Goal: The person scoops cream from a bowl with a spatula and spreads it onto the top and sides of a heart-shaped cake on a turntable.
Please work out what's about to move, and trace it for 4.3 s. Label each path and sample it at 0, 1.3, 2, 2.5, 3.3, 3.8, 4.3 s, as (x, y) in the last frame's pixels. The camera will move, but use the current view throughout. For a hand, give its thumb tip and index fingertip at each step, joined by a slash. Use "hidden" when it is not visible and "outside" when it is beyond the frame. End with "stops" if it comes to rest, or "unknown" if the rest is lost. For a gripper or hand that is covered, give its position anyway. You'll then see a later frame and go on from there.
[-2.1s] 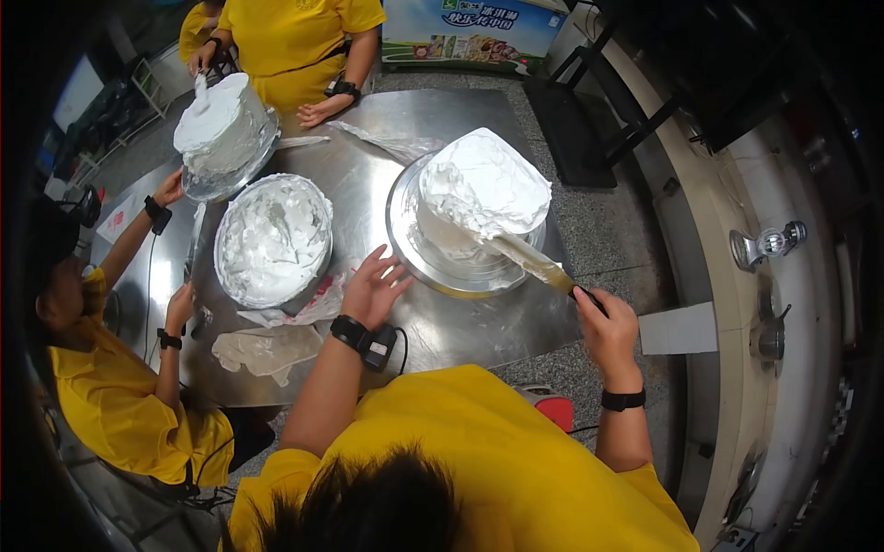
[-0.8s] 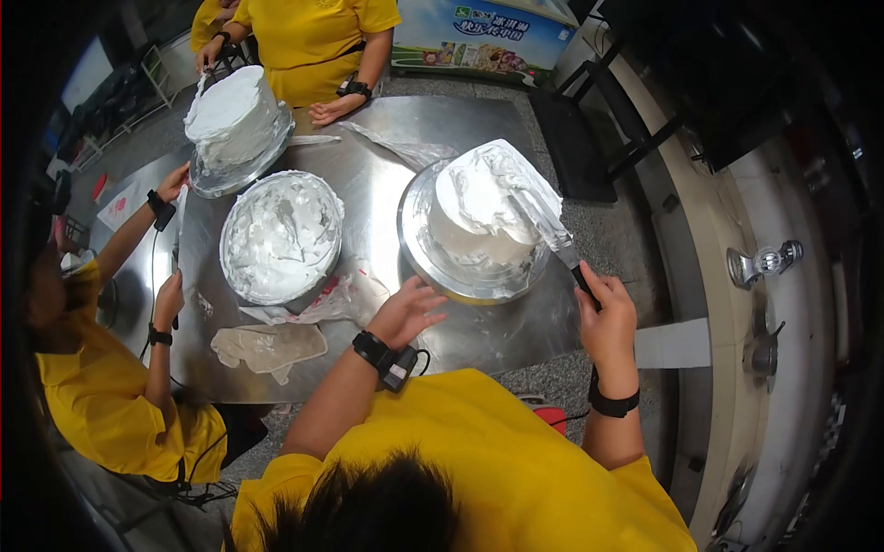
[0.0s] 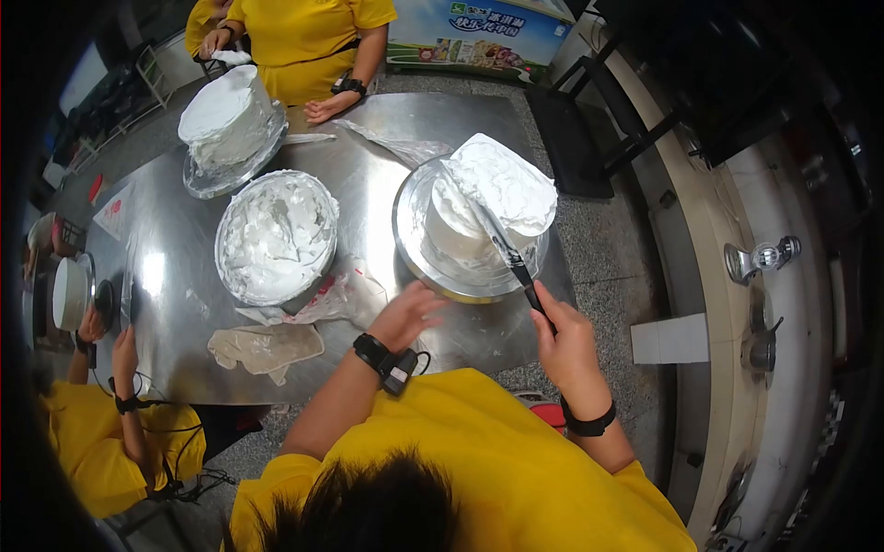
black-handled icing spatula: (510, 255) (539, 273) (528, 275) (522, 268) (516, 280) (508, 274) (518, 256)
left hand: (427, 292)/(434, 285) (434, 300)/(439, 286) (421, 291)/(421, 275) (432, 298)/(432, 281) (417, 284)/(415, 268) (438, 301)/(439, 286) (432, 305)/(434, 288)
right hand: (537, 313)/(539, 283) (547, 343)/(554, 317) (526, 343)/(538, 316) (518, 338)/(532, 308) (518, 347)/(534, 314) (511, 346)/(526, 315) (518, 328)/(531, 296)

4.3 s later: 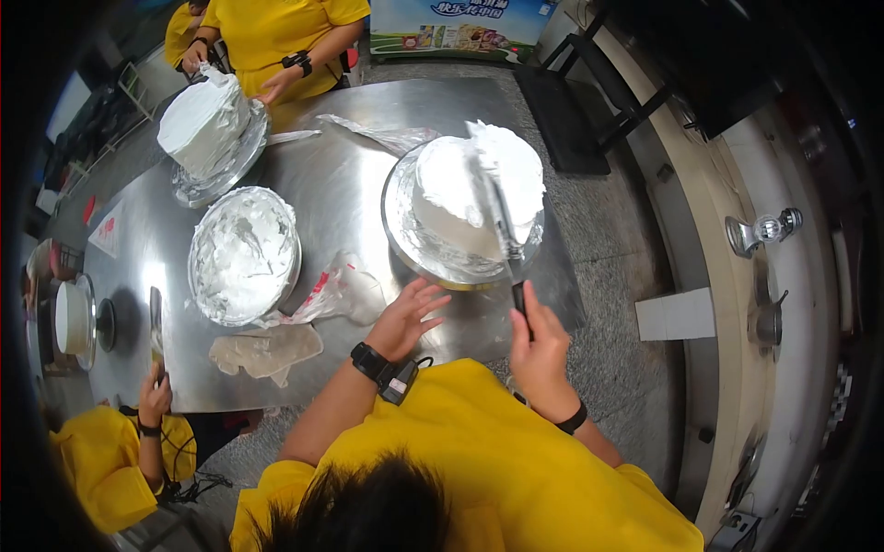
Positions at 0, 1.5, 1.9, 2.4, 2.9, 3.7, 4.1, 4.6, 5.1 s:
black-handled icing spatula: (508, 241) (245, 300) (309, 277) (486, 256) (547, 285) (562, 299) (557, 286) (563, 262) (530, 272)
left hand: (425, 297)/(427, 279) (276, 319)/(241, 314) (298, 326)/(270, 317) (381, 296)/(373, 276) (423, 287)/(417, 273) (407, 275)/(410, 262) (396, 267)/(398, 254) unknown
right hand: (513, 316)/(525, 283) (259, 290)/(259, 304) (358, 288)/(347, 301) (539, 338)/(521, 305) (569, 355)/(577, 334) (605, 355)/(604, 343) (609, 329)/(598, 315) (609, 310)/(606, 293) (585, 322)/(566, 300)

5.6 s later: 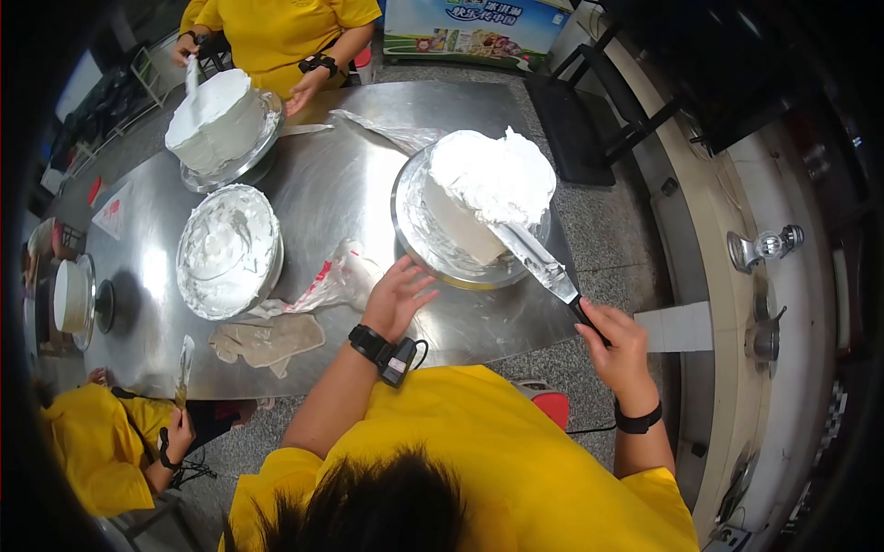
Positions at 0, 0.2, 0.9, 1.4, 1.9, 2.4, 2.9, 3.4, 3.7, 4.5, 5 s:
black-handled icing spatula: (548, 273) (551, 279) (543, 277) (540, 285) (522, 296) (560, 277) (539, 280) (563, 286) (544, 276) (573, 221) (557, 176)
left hand: (413, 270)/(413, 256) (403, 265)/(408, 250) (414, 271)/(422, 263) (412, 270)/(420, 260) (404, 265)/(413, 253) (392, 256)/(402, 244) (389, 255)/(400, 243) (387, 254)/(398, 244) (399, 258)/(411, 246) (404, 263)/(411, 250) (380, 254)/(388, 238)
right hand: (581, 327)/(584, 301) (584, 331)/(587, 307) (574, 340)/(577, 313) (575, 348)/(579, 323) (569, 352)/(557, 329) (592, 333)/(598, 314) (574, 327)/(571, 309) (598, 338)/(598, 322) (581, 328)/(580, 312) (602, 296)/(601, 271) (591, 210)/(580, 203)

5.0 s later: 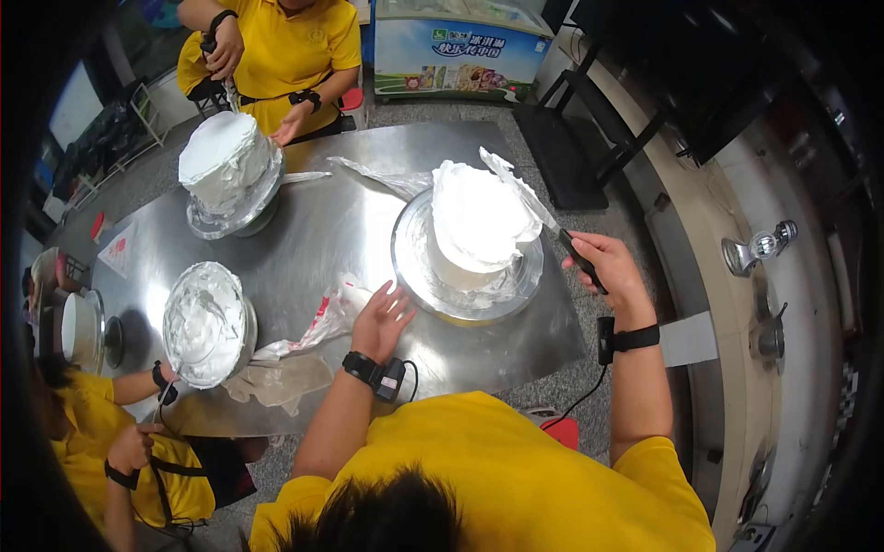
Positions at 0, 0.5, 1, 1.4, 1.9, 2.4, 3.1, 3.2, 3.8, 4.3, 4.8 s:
black-handled icing spatula: (541, 213) (528, 202) (531, 232) (556, 248) (559, 294) (536, 300) (519, 331) (535, 315) (473, 289) (579, 230) (502, 292)
left hand: (382, 297)/(389, 281) (406, 304)/(410, 291) (399, 298)/(404, 284) (396, 299)/(403, 287) (400, 299)/(406, 287) (404, 299)/(409, 285) (416, 402)/(436, 377) (421, 440)/(436, 426) outside (331, 486)/(332, 469) (432, 331)/(424, 318)
right hand: (576, 242)/(565, 237) (565, 215)/(553, 212) (588, 259)/(576, 240) (609, 294)/(602, 267) (606, 342)/(603, 319) (580, 344)/(576, 322) (578, 366)/(573, 346) (590, 364)/(587, 342) (537, 338)/(519, 321) (544, 342)/(519, 321) (550, 332)/(554, 323)

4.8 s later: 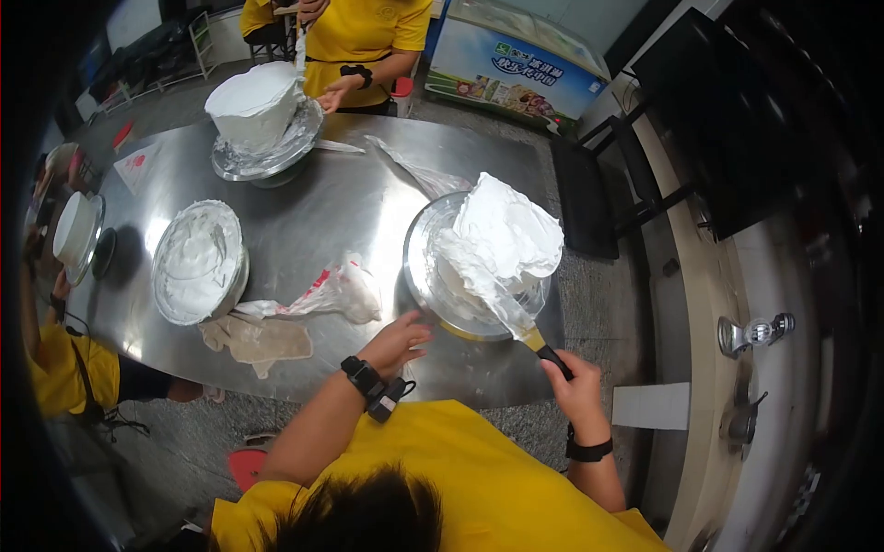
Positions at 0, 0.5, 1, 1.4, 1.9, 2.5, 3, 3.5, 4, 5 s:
black-handled icing spatula: (508, 312) (510, 325) (527, 327) (544, 325) (551, 337) (571, 347) (564, 341) (530, 288) (509, 328) (564, 331)
left hand: (427, 332)/(421, 317) (428, 322)/(439, 313) (421, 318)/(431, 309) (419, 316)/(430, 309) (414, 310)/(423, 301) (405, 301)/(413, 294) (406, 303)/(414, 294) (429, 326)/(435, 321) (435, 330)/(443, 327) (407, 305)/(418, 299)
right hand: (545, 363)/(550, 355) (542, 369)/(548, 362) (563, 375)/(572, 365) (581, 375)/(590, 362) (590, 385)/(598, 373) (604, 393)/(609, 385) (594, 388)/(597, 381) (558, 351)/(571, 325) (548, 385)/(557, 364) (596, 392)/(607, 368)

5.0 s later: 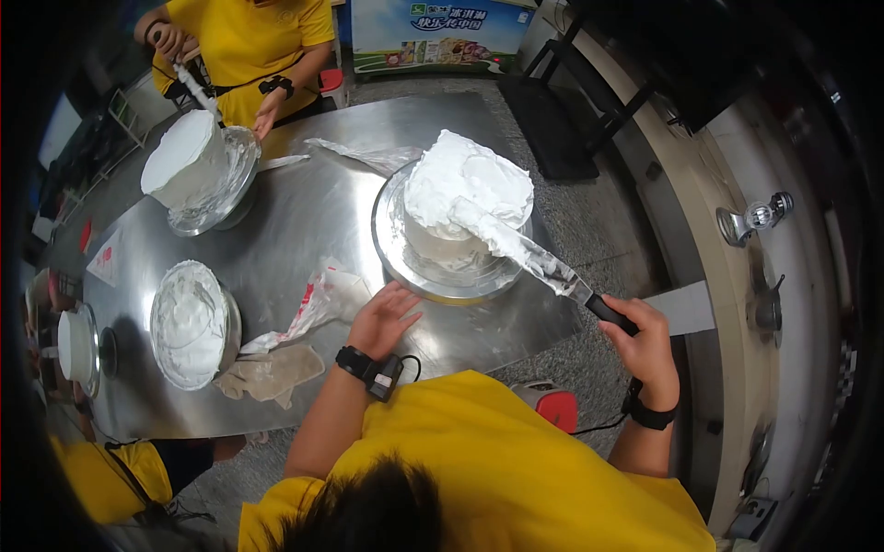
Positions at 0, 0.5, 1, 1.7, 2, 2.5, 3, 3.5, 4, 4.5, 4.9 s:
black-handled icing spatula: (552, 272) (560, 282) (574, 290) (393, 308) (219, 335) (197, 324) (231, 337) (558, 298) (544, 304) (565, 304) (549, 289)
left hand: (391, 293)/(401, 282) (379, 285)/(392, 273) (376, 283)/(390, 270) (330, 329)/(339, 311) (243, 380)/(237, 377) (225, 383)/(204, 375) (271, 365)/(260, 355) (414, 294)/(395, 271) (414, 297)/(416, 290) (420, 295)/(428, 292) (410, 289)/(416, 290)
right hand: (604, 326)/(608, 299) (605, 336)/(610, 311) (611, 344)/(616, 321) (477, 363)/(461, 318) (275, 362)/(260, 338) (215, 318)/(222, 320) (283, 331)/(274, 345) (590, 368)/(585, 341) (564, 364)/(570, 343) (590, 362)/(593, 344) (590, 344)/(585, 326)

